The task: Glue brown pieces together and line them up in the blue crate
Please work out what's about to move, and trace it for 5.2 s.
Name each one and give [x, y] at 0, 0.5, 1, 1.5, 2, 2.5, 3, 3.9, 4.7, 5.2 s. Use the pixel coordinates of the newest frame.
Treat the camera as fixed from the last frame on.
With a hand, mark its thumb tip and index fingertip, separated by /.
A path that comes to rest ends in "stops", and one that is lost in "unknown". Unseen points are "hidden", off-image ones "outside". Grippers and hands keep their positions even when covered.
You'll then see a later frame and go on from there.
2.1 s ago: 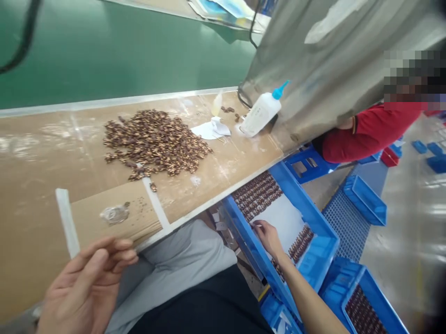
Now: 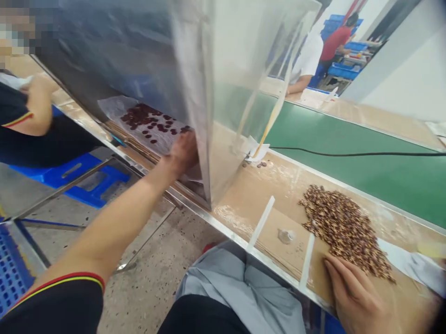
brown oval shell piece: hidden [174, 200] [249, 233] [269, 231] [263, 234] [264, 233] [268, 235] [271, 235] [289, 245] [291, 245]
small brown and tan figure piece: hidden hidden hidden [321, 245] [292, 231] [291, 231] [297, 231] [292, 227] [302, 246] [298, 246]
right hand: [329, 268]/[323, 256] [329, 263]/[324, 253] [329, 259]/[323, 250] [329, 250]/[324, 244] [301, 235]/[294, 230] [301, 236]/[293, 231] [305, 236]/[299, 230] [302, 231]/[293, 226] [307, 249]/[308, 243] [303, 249]/[304, 242]

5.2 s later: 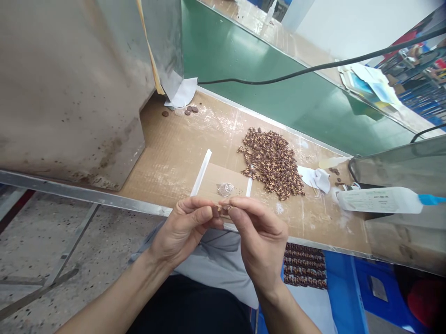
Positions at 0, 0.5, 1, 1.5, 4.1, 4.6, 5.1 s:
brown oval shell piece: [216, 212] [214, 213] [218, 215] [222, 213] [285, 280] [279, 280] hidden
small brown and tan figure piece: [224, 210] [222, 212] [223, 214] [225, 213] [285, 280] [279, 280] hidden
right hand: [231, 210]/[230, 204] [229, 213]/[228, 208] [232, 216]/[229, 214] [234, 218]/[231, 215] [280, 280]/[281, 279] [277, 279]/[279, 278] [298, 284]/[291, 286]

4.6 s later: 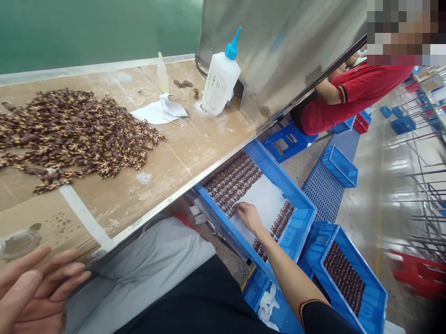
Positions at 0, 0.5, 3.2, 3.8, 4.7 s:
small brown and tan figure piece: hidden hidden [118, 179] [72, 223] outside
right hand: [231, 209]/[233, 207] [236, 203]/[237, 207] [119, 184]/[120, 174] [79, 230]/[74, 220] outside

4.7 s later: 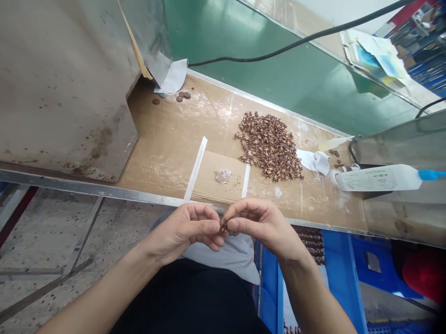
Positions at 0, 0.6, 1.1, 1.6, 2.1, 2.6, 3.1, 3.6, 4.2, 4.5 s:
brown oval shell piece: [221, 225] [198, 187] [193, 187] [194, 187] [196, 188] [196, 190] [210, 193] stops
small brown and tan figure piece: [225, 226] [247, 178] [222, 177] [221, 178] [221, 178] [231, 171] [224, 187] [218, 190] [216, 193] [215, 192]
left hand: [224, 225]/[220, 227] [199, 188]/[202, 180] [194, 186]/[197, 179] [194, 187]/[198, 179] [196, 187]/[199, 180] [198, 189]/[199, 183] [208, 191]/[209, 189] [211, 192]/[209, 189] [207, 194]/[207, 190] [207, 194]/[207, 190]
right hand: [229, 225]/[227, 219] [255, 181]/[252, 178] [233, 177]/[222, 177] [231, 178]/[221, 178] [232, 179]/[220, 178] [240, 174]/[231, 172] [232, 188]/[230, 184] [225, 190]/[224, 185] [224, 193]/[222, 188] [223, 194]/[221, 190]

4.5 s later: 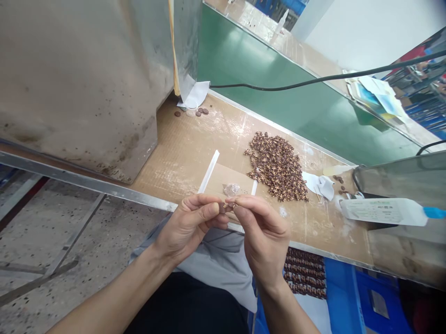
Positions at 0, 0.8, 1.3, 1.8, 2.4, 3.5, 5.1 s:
brown oval shell piece: [222, 207] [228, 208] [229, 206] [282, 206] [268, 202] [288, 241] [298, 288]
small brown and tan figure piece: [229, 205] [232, 207] [232, 207] [282, 206] [268, 202] [288, 241] [298, 288]
left hand: [223, 206]/[222, 202] [229, 204]/[226, 203] [233, 204]/[227, 202] [237, 210]/[236, 201] [233, 209]/[232, 204] [278, 256]/[277, 255] unknown
right hand: [237, 208]/[236, 204] [239, 211]/[238, 209] [241, 213]/[240, 208] [287, 214]/[285, 208] [276, 210]/[271, 204] [290, 248]/[303, 247] [295, 290]/[295, 292]

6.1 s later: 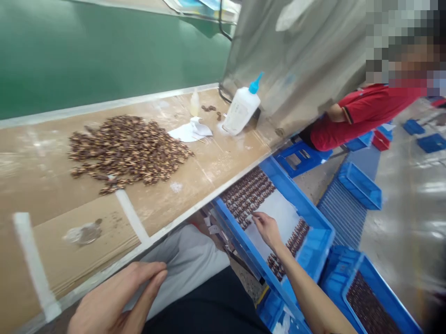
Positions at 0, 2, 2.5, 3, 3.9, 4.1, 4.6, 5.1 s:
brown oval shell piece: hidden hidden outside outside [5, 318] outside outside outside
small brown and tan figure piece: hidden hidden outside outside [99, 228] [46, 262] [43, 269] [44, 269]
right hand: [255, 216]/[254, 217] [161, 198]/[167, 190] outside/[51, 331] outside/[55, 319] [108, 226]/[101, 226] [64, 252]/[40, 263] [61, 255]/[34, 272] [62, 257]/[34, 274]

